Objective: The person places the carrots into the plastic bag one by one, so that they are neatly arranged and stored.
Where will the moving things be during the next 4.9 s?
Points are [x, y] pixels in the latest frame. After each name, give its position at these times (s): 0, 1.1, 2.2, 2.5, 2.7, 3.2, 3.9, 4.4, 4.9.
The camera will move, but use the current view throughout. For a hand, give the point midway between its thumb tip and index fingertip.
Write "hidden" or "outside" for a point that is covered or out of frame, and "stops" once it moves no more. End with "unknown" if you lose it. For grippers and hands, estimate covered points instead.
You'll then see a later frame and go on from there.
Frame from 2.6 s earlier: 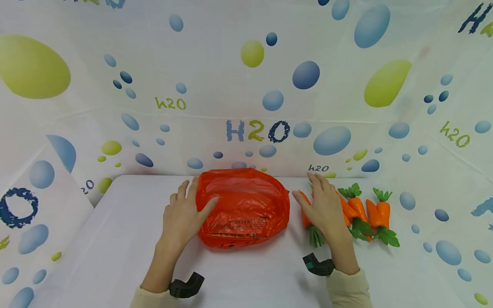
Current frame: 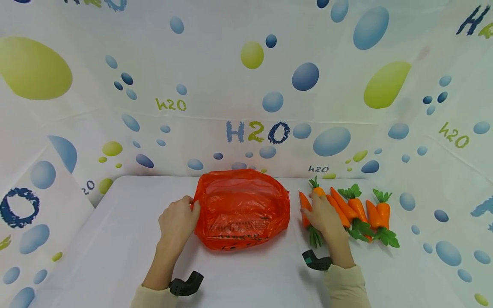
long orange toy carrot with green stalks: [307, 216] [306, 215] [304, 194] [301, 184] [297, 179] [284, 169] [250, 173] [237, 183] [238, 186]
right hand: [300, 204] [298, 221] [299, 199] [298, 189] [296, 185] [285, 176] [254, 178] [242, 186] [242, 188]

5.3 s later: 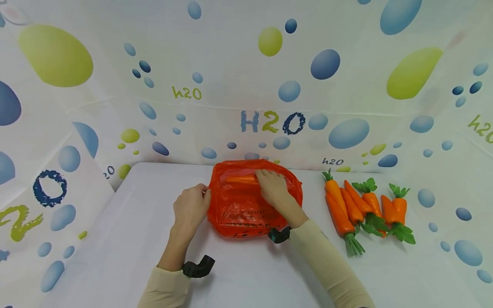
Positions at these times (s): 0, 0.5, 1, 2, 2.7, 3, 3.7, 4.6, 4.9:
right hand: [252, 180] [249, 181] [248, 181] [250, 182] [257, 180] [261, 180] [278, 178] [309, 180] [314, 183]

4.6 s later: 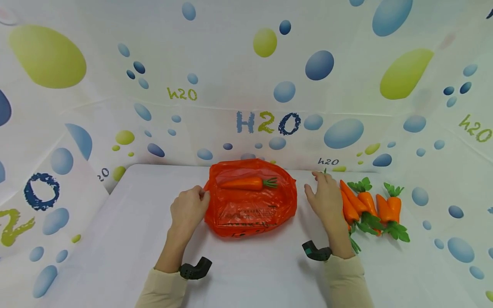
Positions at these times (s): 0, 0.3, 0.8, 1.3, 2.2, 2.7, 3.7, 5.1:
long orange toy carrot with green stalks: hidden hidden [336, 218] [335, 216] [331, 215] [329, 209] [313, 193] [267, 183]
right hand: [305, 180] [310, 183] [315, 193] [315, 200] [312, 203] [308, 197] [292, 182] [240, 187]

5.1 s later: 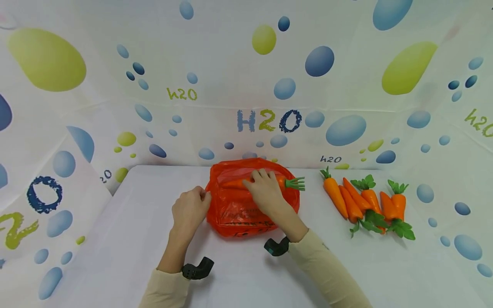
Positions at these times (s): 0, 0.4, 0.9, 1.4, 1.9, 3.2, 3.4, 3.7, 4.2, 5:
long orange toy carrot with green stalks: [268, 182] [259, 182] [253, 187] [251, 194] stops
right hand: [242, 187] [233, 193] [226, 199] [226, 201] [228, 200] [233, 197] [234, 197] [236, 196] [240, 194] [252, 187]

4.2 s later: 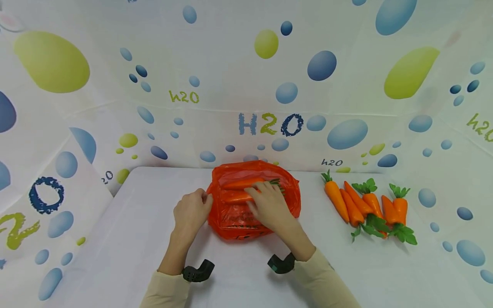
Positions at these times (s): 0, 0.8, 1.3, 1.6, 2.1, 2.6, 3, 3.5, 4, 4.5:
right hand: [241, 196] [253, 189] [263, 182] [271, 178] [283, 175] [295, 172] [305, 172] [316, 173] [322, 175] [328, 179]

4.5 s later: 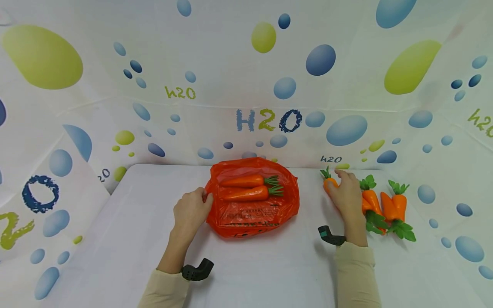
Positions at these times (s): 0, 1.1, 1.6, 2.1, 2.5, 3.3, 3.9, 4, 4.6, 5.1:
light orange toy carrot with small leaves: [334, 192] [333, 193] [333, 193] [331, 193] [330, 193] [331, 191] [332, 188] [332, 187] [333, 183] [333, 181]
right hand: [327, 176] [327, 184] [327, 187] [327, 189] [326, 190] [326, 188] [326, 184] [326, 184] [328, 182] [329, 179]

